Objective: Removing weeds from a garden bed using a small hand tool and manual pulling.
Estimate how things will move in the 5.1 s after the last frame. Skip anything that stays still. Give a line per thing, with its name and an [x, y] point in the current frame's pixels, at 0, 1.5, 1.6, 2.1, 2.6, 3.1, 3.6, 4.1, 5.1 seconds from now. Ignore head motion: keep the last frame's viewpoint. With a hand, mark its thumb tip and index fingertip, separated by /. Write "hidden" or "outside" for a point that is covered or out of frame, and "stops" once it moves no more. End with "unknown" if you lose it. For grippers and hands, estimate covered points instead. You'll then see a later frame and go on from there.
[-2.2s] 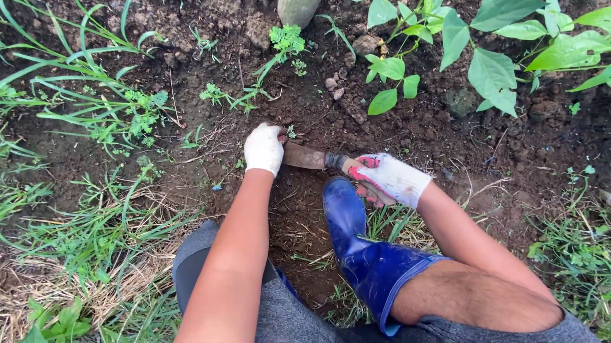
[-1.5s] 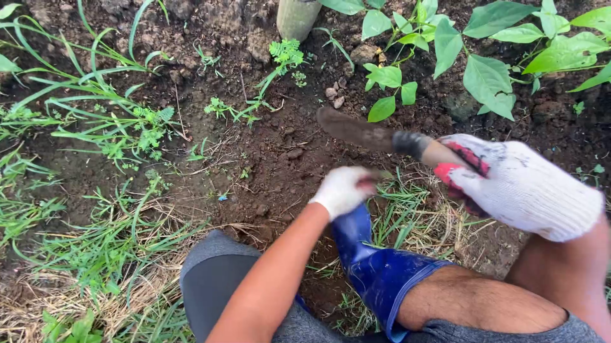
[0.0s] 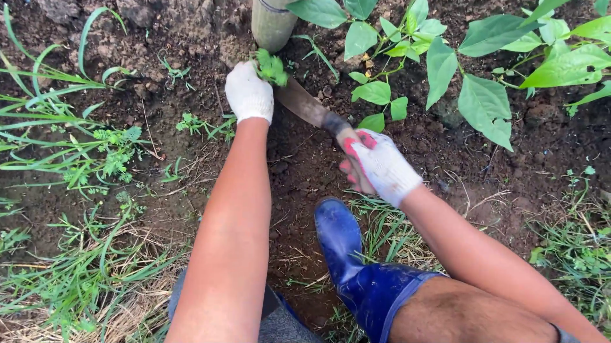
rusty weeding knife with wooden handle: [329, 121] [320, 107] [320, 107] [311, 110] [351, 131] [349, 110] [353, 130] [361, 136] [353, 134]
bushy feathery-leaved weed: [270, 69] [262, 59] [265, 63] [258, 80] [311, 64] [318, 48] [272, 81] [299, 66] hidden
left hand: [262, 76]/[258, 73] [254, 71]/[245, 49] [251, 74]/[247, 61] [244, 90]/[242, 74] [294, 68]/[296, 42] [312, 45]/[312, 35] [262, 89]/[261, 69] [289, 66]/[289, 54] [331, 162]/[331, 161]
right hand: [343, 142]/[344, 145] [338, 131]/[335, 126] [337, 133]/[334, 131] [329, 144]/[327, 137] [367, 162]/[366, 157] [353, 140]/[352, 135] [361, 168]/[364, 150] [368, 173]/[372, 153] [365, 174]/[365, 152]

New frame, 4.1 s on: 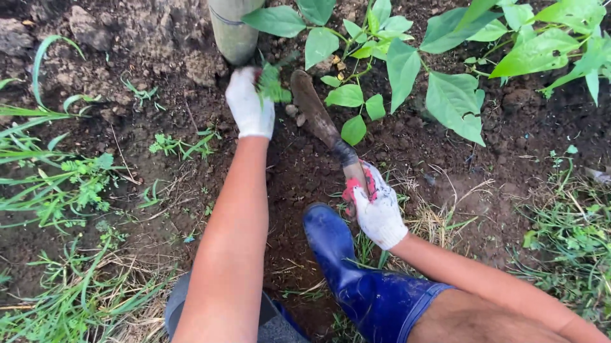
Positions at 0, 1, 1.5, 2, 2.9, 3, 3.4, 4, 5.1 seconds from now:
rusty weeding knife with wooden handle: [341, 149] [331, 149] [329, 149] [299, 170] [290, 144] [293, 148] [285, 176] [300, 168] [248, 168]
small narrow-leaved weed: [200, 145] [200, 145] [200, 145] [213, 140] [354, 205] hidden hidden hidden hidden
small leafy weed sprig: [165, 144] [165, 144] [165, 144] [165, 144] [165, 144] [165, 144] [165, 144] [165, 144] [136, 159]
left hand: [263, 84]/[260, 73] [314, 177]/[315, 175] [287, 127]/[287, 124] [219, 142]/[197, 136] [349, 218]/[338, 199] [312, 195]/[305, 191] [214, 151]/[204, 151] [316, 218]/[305, 201] [140, 159]/[135, 155]
right hand: [352, 186]/[354, 165] [348, 189]/[346, 166] [347, 188]/[346, 165] [324, 189]/[321, 179] [324, 179]/[325, 145] [324, 180]/[323, 157] [313, 190]/[312, 191] [327, 187]/[327, 157] [280, 183]/[278, 179]

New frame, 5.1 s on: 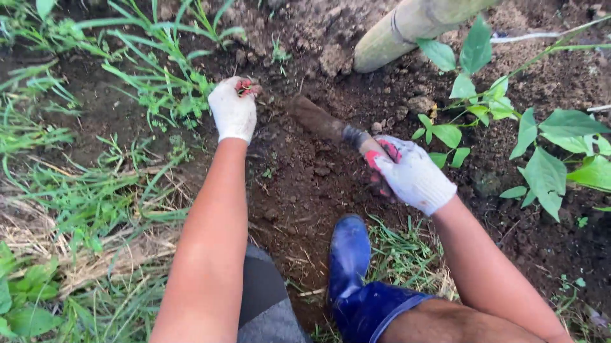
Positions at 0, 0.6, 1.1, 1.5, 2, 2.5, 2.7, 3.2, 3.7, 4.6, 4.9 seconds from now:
rusty weeding knife with wooden handle: [349, 135] [333, 130] [348, 94] [336, 90] [349, 91] [269, 67] [254, 67] [385, 101] [342, 131] [317, 145] [314, 135]
small leafy weed sprig: [250, 89] [270, 91] hidden hidden hidden hidden hidden hidden hidden hidden hidden
thin blue-green grass sprig: [279, 53] [279, 53] [288, 46] [270, 53] [260, 71] hidden hidden hidden hidden hidden hidden
long-bladed grass tuft: [213, 32] [213, 32] [213, 32] [213, 32] [213, 32] [206, 26] [189, 28] [388, 176] hidden hidden hidden
tiny grass seedling: [233, 135] [233, 135] [233, 135] [233, 135] [233, 135] [233, 135] [233, 135] [233, 135] [233, 135] [233, 135] [254, 130]
left hand: [254, 90]/[252, 85] [270, 94]/[271, 92] [283, 56]/[279, 38] [263, 60]/[262, 53] [255, 76]/[253, 74] [217, 44]/[210, 41] [202, 49]/[200, 40] [373, 217]/[369, 214] [290, 179]/[287, 172] [242, 156]/[232, 143] [246, 138]/[243, 141]
right hand: [371, 158]/[367, 156] [348, 147]/[346, 152] [368, 118]/[362, 112] [350, 113]/[346, 106] [372, 116]/[365, 107] [287, 82]/[293, 85] [273, 82]/[279, 87] [419, 146]/[437, 112] [374, 169]/[377, 162] [341, 153]/[349, 153] [346, 140]/[343, 142]

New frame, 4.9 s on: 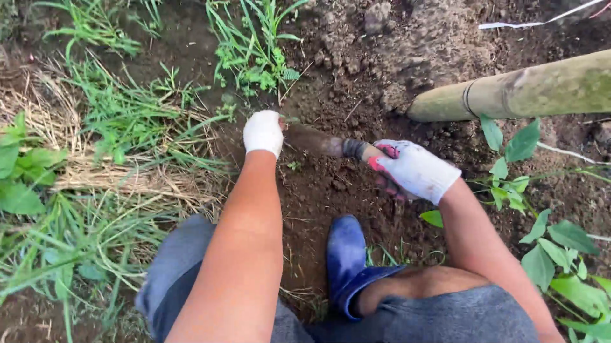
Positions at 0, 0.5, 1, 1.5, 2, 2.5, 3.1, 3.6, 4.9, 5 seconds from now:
rusty weeding knife with wooden handle: [348, 148] [350, 146] [359, 141] [354, 180] [361, 174] [379, 165] [328, 164] [325, 180] [340, 175] [358, 169]
tiny grass seedling: [290, 121] [270, 121] [269, 115] hidden hidden hidden hidden hidden hidden hidden
left hand: [279, 125]/[275, 126] [253, 124]/[254, 124] [258, 121]/[258, 116] [290, 168]/[288, 167] [303, 163]/[301, 156] [295, 135]/[290, 128] [235, 180]/[231, 175] [254, 174]/[254, 171] [251, 163]/[245, 159] [267, 160]/[262, 159]
right hand: [373, 164]/[369, 165] [373, 164]/[365, 162] [384, 157]/[376, 146] [376, 197]/[372, 186] [384, 191]/[380, 188] [404, 191]/[396, 177] [353, 182]/[348, 172] [350, 194]/[343, 186] [360, 191]/[355, 183] [383, 191]/[377, 180]

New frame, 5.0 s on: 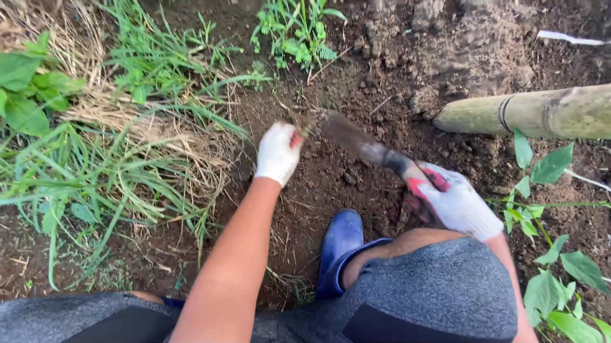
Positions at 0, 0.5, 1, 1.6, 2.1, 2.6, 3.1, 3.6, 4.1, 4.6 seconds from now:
rusty weeding knife with wooden handle: [391, 159] [385, 172] [383, 175] [384, 173] [389, 139] [364, 117] [341, 111] [335, 126] [329, 156] [180, 131]
bunch of dry straw: [172, 138] [172, 138] [172, 138] [172, 138] [172, 138] [172, 138] [172, 138] [172, 138] [172, 138] [191, 139]
left hand: [298, 135]/[293, 133] [319, 138]/[317, 136] [323, 150]/[321, 139] [324, 131]/[319, 127] [300, 97]/[307, 89] [285, 108]/[291, 99] [250, 141]/[250, 135] [226, 182]/[219, 182] [221, 179]/[223, 178] [176, 130]/[176, 140]
right hand: [413, 184]/[407, 174] [403, 195]/[397, 187] [403, 198]/[398, 191] [405, 193]/[397, 188] [406, 167]/[405, 149] [382, 145]/[387, 120] [362, 138]/[366, 116] [364, 145]/[356, 126] [362, 172]/[352, 155] [215, 144]/[198, 108]

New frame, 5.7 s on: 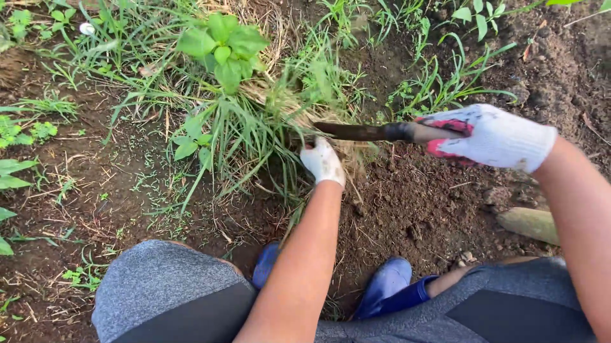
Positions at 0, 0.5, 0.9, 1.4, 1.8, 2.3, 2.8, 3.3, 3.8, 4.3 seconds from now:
rusty weeding knife with wooden handle: [393, 131] [455, 143] [491, 150] [525, 156] [512, 150] [453, 156] [490, 151] [391, 171] [368, 192] [353, 197]
bunch of dry straw: [320, 129] [427, 155] [460, 177] [478, 178] [454, 182] [414, 206] stops
left hand: [320, 135]/[318, 133] [441, 184]/[432, 172] [479, 206]/[481, 202] [456, 194]/[438, 177] [412, 199]/[412, 182] [387, 179]/[393, 170] [389, 181]/[393, 174] [302, 199]/[283, 193] [297, 162]/[300, 159] [306, 153]/[306, 156]

